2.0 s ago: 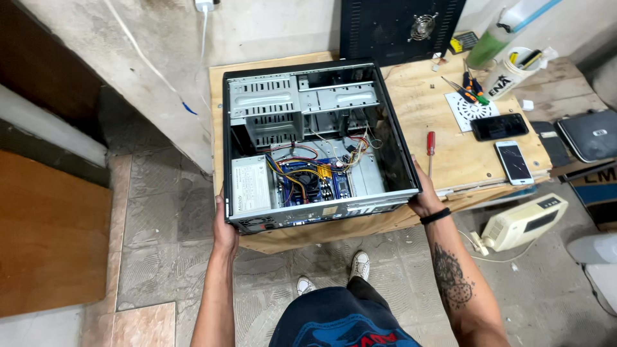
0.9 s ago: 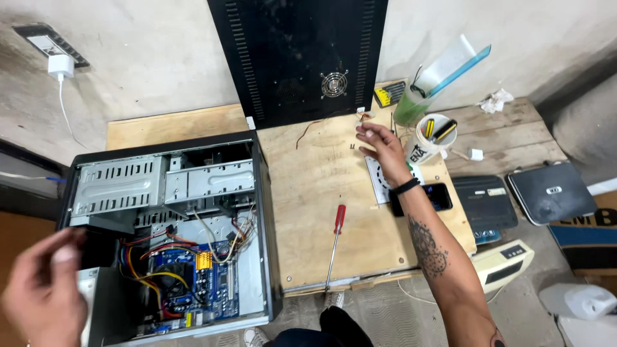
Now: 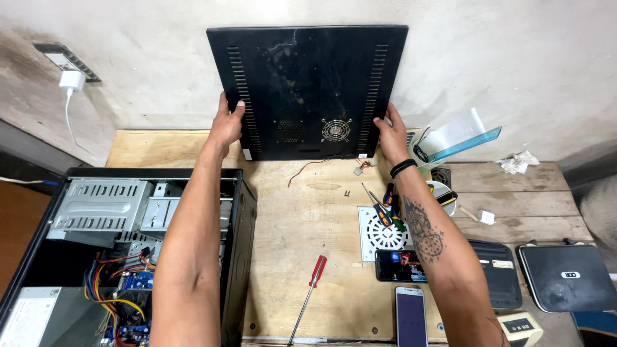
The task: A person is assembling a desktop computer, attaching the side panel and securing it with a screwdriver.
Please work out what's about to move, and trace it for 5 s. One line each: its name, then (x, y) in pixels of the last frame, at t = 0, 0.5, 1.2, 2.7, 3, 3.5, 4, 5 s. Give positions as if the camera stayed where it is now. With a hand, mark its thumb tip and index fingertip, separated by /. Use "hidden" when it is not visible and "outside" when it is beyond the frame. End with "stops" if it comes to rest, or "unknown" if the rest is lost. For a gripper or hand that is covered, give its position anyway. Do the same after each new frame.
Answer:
black side panel with fan: (308, 93) (275, 140) (160, 284) (145, 323) stops
red and black wire with white connectors: (326, 161) (326, 161) (326, 161) (347, 166) (291, 176) (198, 234) (191, 229) (195, 226)
left hand: (245, 100)/(227, 90) (134, 132)/(154, 128) (45, 307)/(44, 276) (156, 288)/(159, 264) (154, 270)/(157, 253) (180, 240)/(186, 232) (177, 232)/(184, 229) (192, 243)/(199, 243)
right hand: (375, 116)/(389, 98) (416, 129)/(394, 110) (262, 278)/(272, 243) (288, 183)/(289, 181) (275, 162)/(278, 157) (199, 232)/(198, 228) (192, 229)/(188, 228) (201, 217)/(196, 222)

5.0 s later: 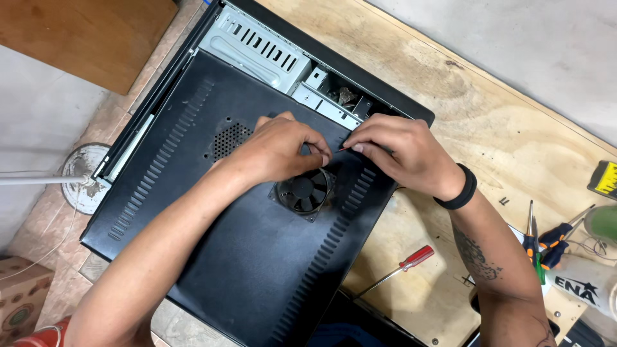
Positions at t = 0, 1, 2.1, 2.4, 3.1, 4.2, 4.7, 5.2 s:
red and black wire with white connectors: (345, 148) (328, 156) (346, 150) (347, 154) (351, 155) (349, 148) (343, 155) (341, 160)
left hand: (323, 160)/(326, 161) (327, 165)/(320, 164) (338, 161)/(328, 163) (338, 156)/(333, 157) (337, 158)/(337, 152) (335, 158)/(335, 154) stops
right hand: (355, 141)/(346, 143) (333, 166)/(330, 153) (358, 146)/(346, 143) (351, 145)/(346, 148) (360, 146)/(350, 149) (361, 142)/(343, 133) (357, 148)/(345, 151) (346, 155)/(341, 151)

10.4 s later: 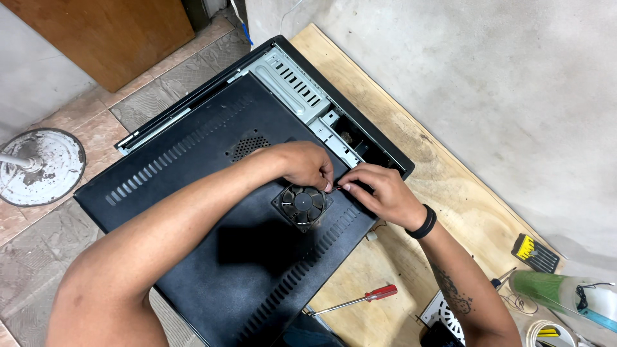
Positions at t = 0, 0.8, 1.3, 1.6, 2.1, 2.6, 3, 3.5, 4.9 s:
red and black wire with white connectors: (339, 187) (338, 189) (338, 189) (338, 189) (338, 188) (336, 186) (336, 187) (338, 187) (368, 197)
left hand: (330, 190)/(330, 187) (329, 189)/(329, 187) (330, 190)/(329, 187) (329, 190)/(329, 188) (330, 189)/(330, 188) (331, 189)/(330, 188) (330, 188)/(330, 188) (333, 187)/(330, 188) (325, 173)/(326, 169)
right hand: (345, 184)/(338, 182) (344, 188)/(341, 186) (343, 187)/(340, 185) (343, 187)/(341, 184) (342, 186)/(342, 182) (341, 185)/(345, 184) (339, 186)/(338, 184) (340, 185)/(338, 181) (409, 199)/(406, 198)

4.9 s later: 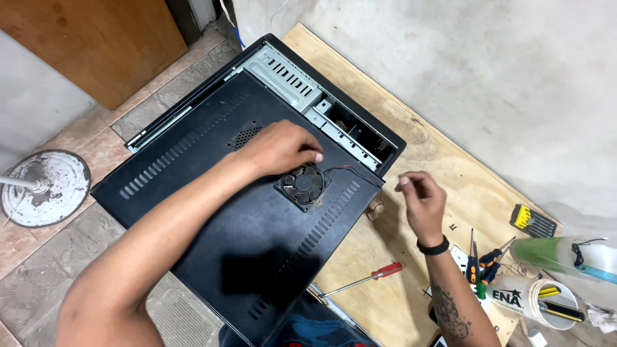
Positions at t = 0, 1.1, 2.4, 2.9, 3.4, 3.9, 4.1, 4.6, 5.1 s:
black side panel with fan: (243, 200) (250, 196) (54, 75) (169, 101) (234, 134) (285, 157) (259, 130) (275, 135) (282, 148)
red and black wire with white connectors: (364, 180) (403, 224) hidden hidden hidden hidden hidden hidden hidden
left hand: (320, 158)/(321, 155) (189, 188)/(204, 159) outside/(23, 47) outside outside (180, 193)/(183, 142) (153, 137)/(163, 89) (149, 94)/(182, 64) (174, 96)/(205, 68)
right hand: (403, 178)/(400, 177) (399, 232)/(407, 224) (301, 294)/(308, 283) (309, 324)/(361, 287) (261, 303)/(281, 277) (177, 205)/(206, 199) (185, 231)/(220, 200) (330, 289)/(363, 260) (330, 284)/(350, 254)

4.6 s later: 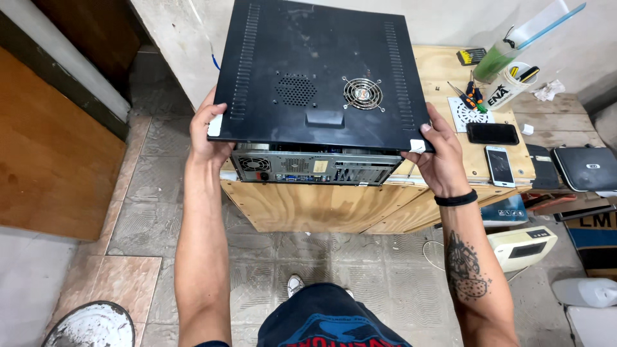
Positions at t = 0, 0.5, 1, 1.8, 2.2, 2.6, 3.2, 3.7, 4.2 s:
black side panel with fan: (320, 77) (325, 92) (324, 82) (332, 20) (340, 13) (340, 11) outside outside outside
red and black wire with white connectors: hidden hidden hidden (376, 81) (376, 69) (359, 62) (382, 58) (368, 81) (356, 83)
left hand: (224, 105)/(228, 75) (228, 108)/(228, 83) (228, 83)/(230, 69) outside outside outside outside outside outside
right hand: (425, 129)/(425, 106) (423, 124)/(416, 108) (421, 101)/(413, 93) (367, 118)/(364, 96) (359, 82)/(362, 99) (356, 108)/(349, 101) (356, 108)/(365, 108) (321, 91)/(319, 100) (309, 79)/(320, 71)

